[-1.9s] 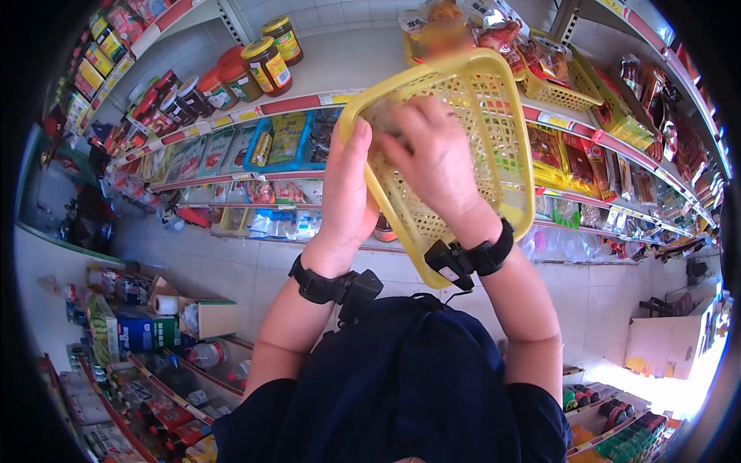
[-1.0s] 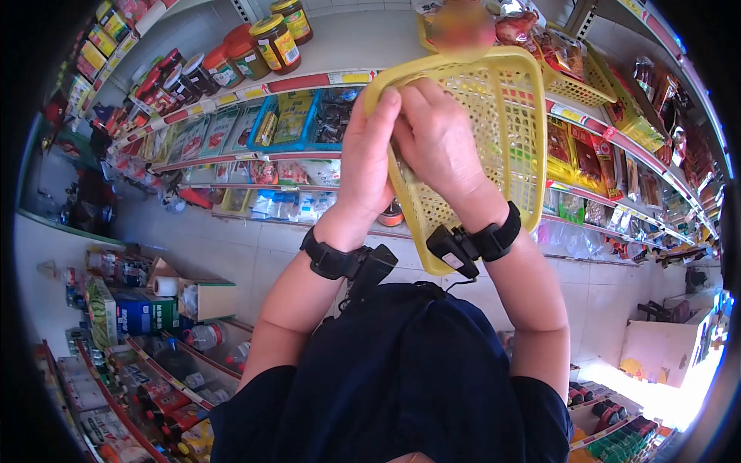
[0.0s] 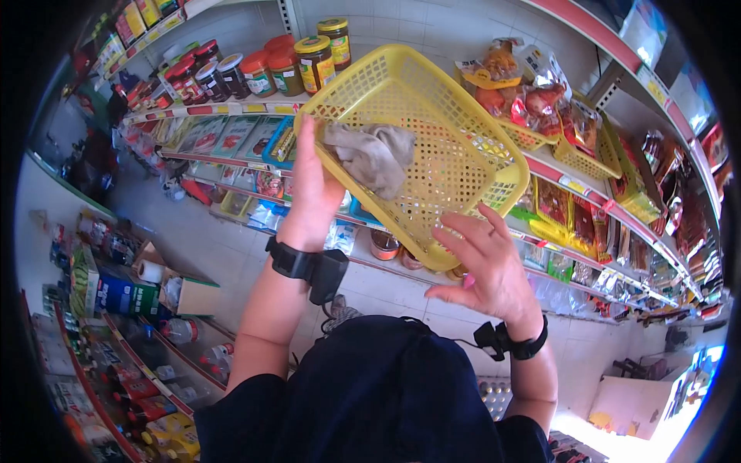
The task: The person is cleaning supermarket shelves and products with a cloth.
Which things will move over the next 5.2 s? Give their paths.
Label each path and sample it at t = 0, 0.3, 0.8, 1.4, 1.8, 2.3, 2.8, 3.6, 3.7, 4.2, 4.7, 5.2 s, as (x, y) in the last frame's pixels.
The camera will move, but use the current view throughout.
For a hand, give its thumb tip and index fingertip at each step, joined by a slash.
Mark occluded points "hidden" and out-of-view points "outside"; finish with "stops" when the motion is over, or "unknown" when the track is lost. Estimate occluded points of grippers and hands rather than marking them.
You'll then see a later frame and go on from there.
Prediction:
yellow plastic basket: (417, 156) (416, 141) (386, 88) (377, 83) (377, 83) (377, 83) (377, 83) (377, 83) (377, 83) (377, 83) (391, 79) (389, 90)
gray cleaning cloth: (373, 155) (375, 129) (365, 84) (363, 77) (363, 77) (363, 77) (363, 77) (363, 77) (363, 77) (363, 77) (368, 76) (366, 63)
left hand: (306, 111)/(338, 101) (301, 95)/(333, 91) (279, 104)/(295, 102) (238, 80)/(247, 79) (244, 83)/(253, 83) (263, 92)/(262, 94) (277, 101)/(273, 96) (292, 95)/(302, 95) (300, 98)/(309, 96) (328, 99)/(339, 100) (327, 81)/(342, 85) (323, 113)/(332, 81)
right hand: (437, 275)/(441, 229) (431, 235)/(413, 205) (354, 128)/(339, 105) (252, 206)/(247, 186) (250, 206)/(248, 186) (241, 209)/(246, 192) (250, 209)/(250, 192) (370, 72)/(373, 62) (405, 59)/(408, 50) (403, 78)/(407, 72) (365, 113)/(371, 109) (360, 96)/(372, 47)

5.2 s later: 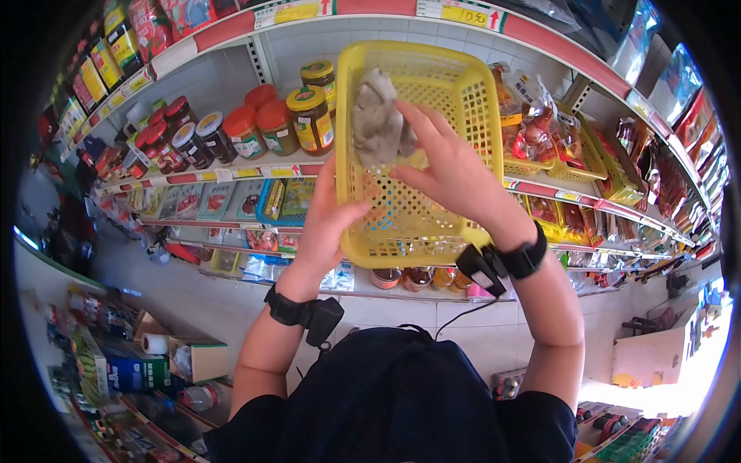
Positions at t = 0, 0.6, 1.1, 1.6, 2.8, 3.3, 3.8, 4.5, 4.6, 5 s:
yellow plastic basket: (419, 156) (450, 181) (446, 174) (448, 174) (463, 169) (464, 169) (470, 159) (477, 164) (481, 166) (474, 161)
gray cleaning cloth: (380, 119) (411, 101) (457, 103) (467, 105) (396, 162) (395, 227) (395, 241) (408, 246) stops
left hand: (363, 194)/(357, 149) (377, 249)/(368, 173) (387, 251)/(378, 172) (375, 247)/(362, 170) (402, 228)/(398, 157) (398, 204)/(391, 147) (403, 203)/(389, 143) (428, 192)/(413, 134) stops
right hand: (402, 173)/(408, 116) (430, 118)/(433, 83) (464, 133)/(466, 96) (479, 136)/(481, 94) (430, 177)/(421, 131) (412, 253)/(388, 218) (425, 243)/(417, 212) (410, 268)/(410, 238) (406, 279)/(407, 246) (406, 274)/(411, 245)

